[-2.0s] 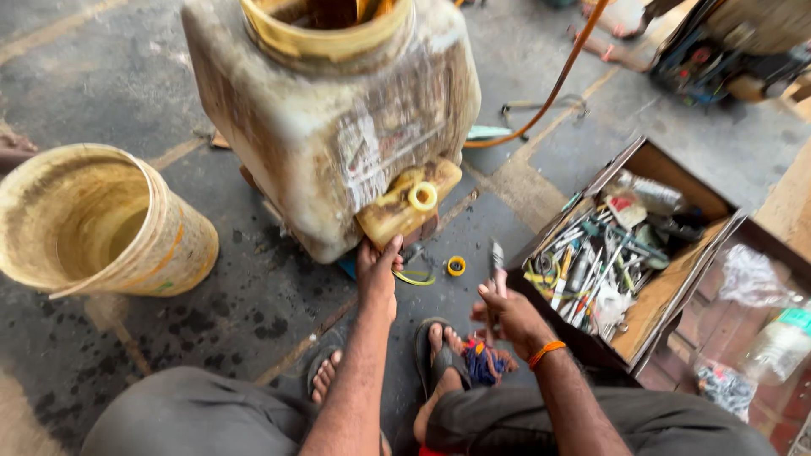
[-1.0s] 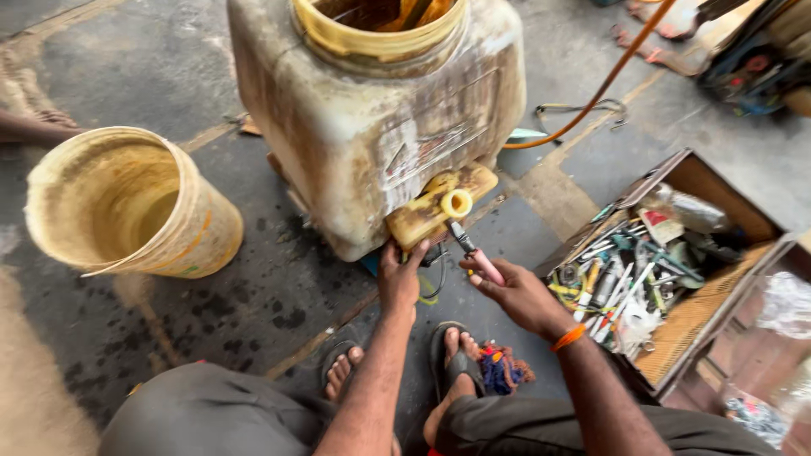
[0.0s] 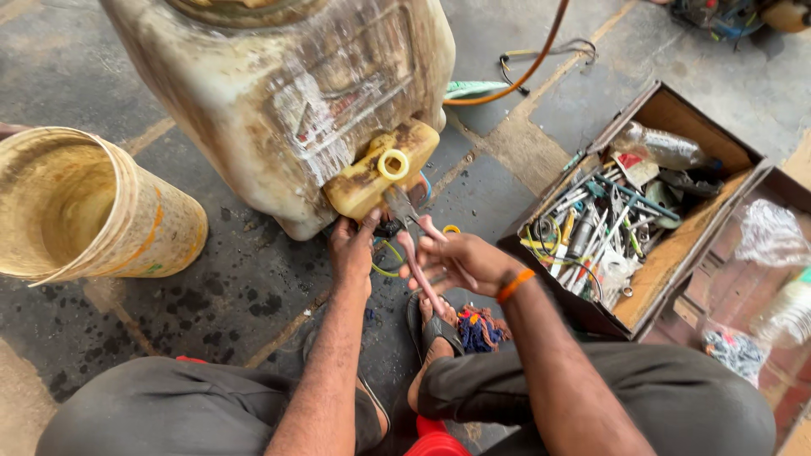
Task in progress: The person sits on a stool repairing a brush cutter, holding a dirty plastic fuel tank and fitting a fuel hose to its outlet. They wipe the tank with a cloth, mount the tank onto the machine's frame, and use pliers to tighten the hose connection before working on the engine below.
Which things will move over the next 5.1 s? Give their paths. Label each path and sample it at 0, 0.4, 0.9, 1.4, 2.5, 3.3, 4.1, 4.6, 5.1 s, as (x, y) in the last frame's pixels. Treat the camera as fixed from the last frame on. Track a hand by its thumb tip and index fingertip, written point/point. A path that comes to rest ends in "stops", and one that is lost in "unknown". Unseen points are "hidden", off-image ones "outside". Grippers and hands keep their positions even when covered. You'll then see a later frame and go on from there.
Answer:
pink-handled pliers: (414, 234) (422, 217) (405, 233) (418, 214) (422, 215) (416, 213) (419, 220) (423, 213) (416, 230)
right hand: (427, 237)/(416, 257) (420, 238)/(427, 235) (421, 230)/(419, 253) (420, 237)/(426, 223) (419, 232)/(434, 242) (414, 235)/(426, 217) (423, 236)/(414, 243) (418, 231)/(432, 231) (428, 228)/(418, 251)

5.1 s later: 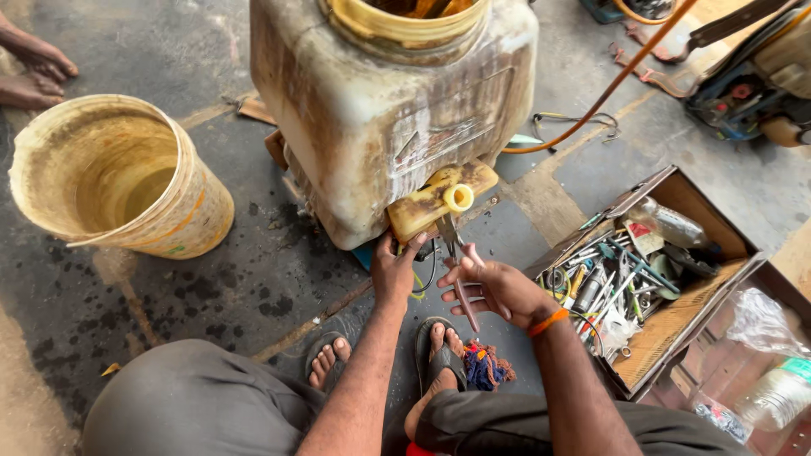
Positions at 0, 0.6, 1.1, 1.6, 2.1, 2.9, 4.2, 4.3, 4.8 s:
pink-handled pliers: (459, 260) (464, 241) (465, 257) (477, 292) (491, 329) (485, 327) (478, 246) (477, 243) (473, 259)
right hand: (468, 260)/(454, 280) (460, 258)/(469, 249) (458, 276)/(449, 275) (480, 290)/(490, 277) (471, 217)/(500, 168) (481, 343)/(498, 339) (463, 264)/(467, 282) (464, 261)/(469, 288) (471, 272)/(454, 273)

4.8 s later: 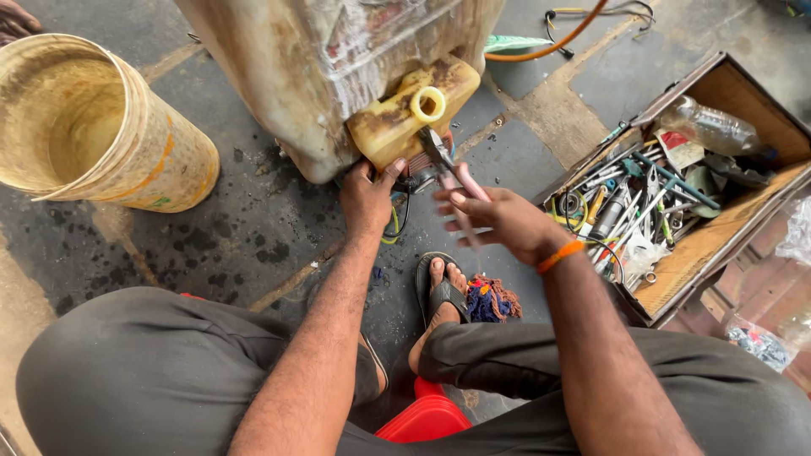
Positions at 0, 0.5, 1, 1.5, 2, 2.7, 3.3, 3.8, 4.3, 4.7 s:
pink-handled pliers: (451, 179) (446, 159) (455, 165) (483, 221) (494, 261) stops
yellow fuel cap: (466, 200) (466, 200) (466, 200) (466, 200) (466, 200) (502, 143) (420, 102) (440, 102) (420, 107) (422, 107)
thin green fuel hose: (394, 233) (382, 215) (370, 197) (359, 180) (331, 201) (329, 211) (323, 225) stops
left hand: (403, 159)/(387, 160) (406, 156)/(388, 159) (405, 156)/(388, 164) (394, 170)/(374, 164) (338, 211)/(341, 213) (341, 219)/(343, 217) (345, 227)/(345, 234) (346, 222)/(347, 228) stops
right hand: (455, 196)/(440, 200) (451, 191)/(460, 170) (455, 194)/(462, 209) (482, 250)/(479, 236) (475, 246)/(490, 235) (494, 130)/(498, 122) (417, 127)/(416, 74) (436, 107)/(498, 127) (404, 135)/(414, 65) (404, 126)/(427, 81)

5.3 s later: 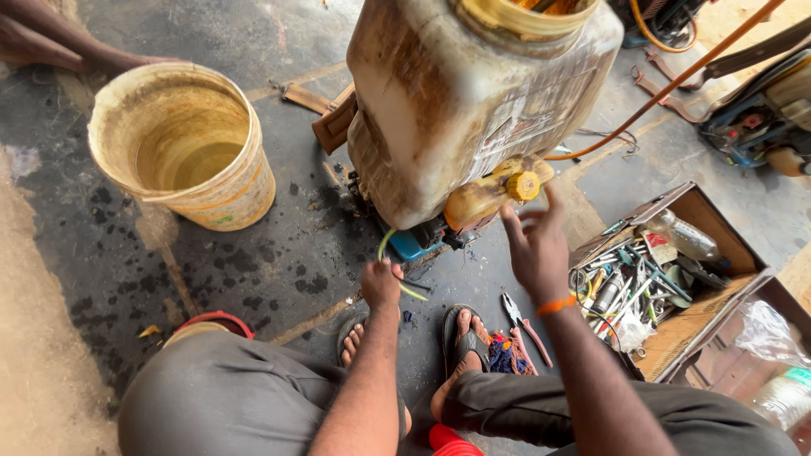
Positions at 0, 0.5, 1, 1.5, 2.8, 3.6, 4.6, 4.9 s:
thin green fuel hose: (383, 251) (389, 256) (387, 232) (365, 207) (375, 204) (382, 181) hidden hidden
dirty white backpack sprayer with yellow fuel tank: (469, 101) (469, 101) (451, 100) (410, 85) (415, 72) stops
left hand: (388, 248)/(393, 256) (388, 230)/(389, 220) (382, 231)/(381, 227) (356, 219)/(358, 217) (392, 210)/(397, 212) (342, 195)/(366, 191) (397, 184)/(408, 179) (404, 174)/(410, 173)
right hand: (509, 211)/(543, 195) (438, 295)/(444, 279) (417, 159)/(451, 66) (399, 76)/(414, 5) (392, 224)/(374, 202) (414, 203)/(398, 185) (421, 194)/(413, 179) (416, 195)/(409, 175)

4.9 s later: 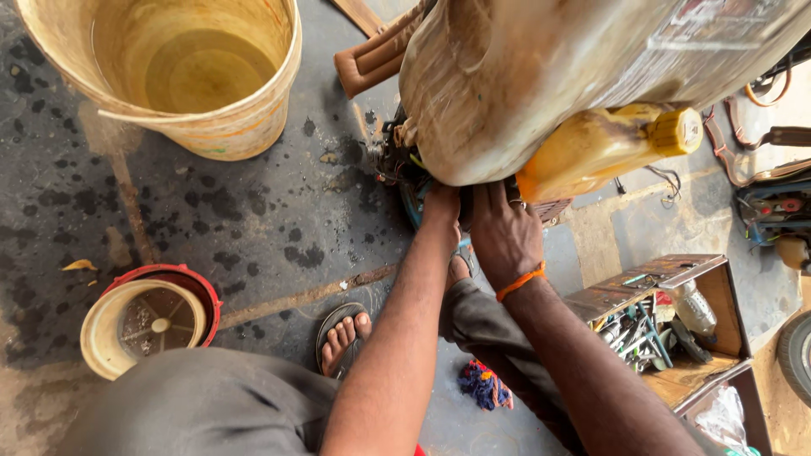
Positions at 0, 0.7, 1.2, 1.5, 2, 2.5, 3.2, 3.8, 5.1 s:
thin green fuel hose: hidden hidden hidden hidden hidden hidden (436, 201) (432, 220) (478, 248)
left hand: (460, 164)/(466, 163) (468, 160)/(481, 159) (455, 165)/(471, 168) (471, 151)/(486, 156) (472, 161)/(483, 160) (470, 163)/(481, 169) (435, 189)/(442, 182) (420, 218)/(421, 218) (478, 219)/(485, 219)
right hand: (480, 207)/(480, 180) (452, 217)/(475, 187) (461, 216)/(474, 192) (454, 209)/(470, 203) (451, 207)/(463, 183) (449, 217)/(465, 194) (505, 216)/(502, 192) (472, 236)/(472, 228) (497, 253)/(489, 250)

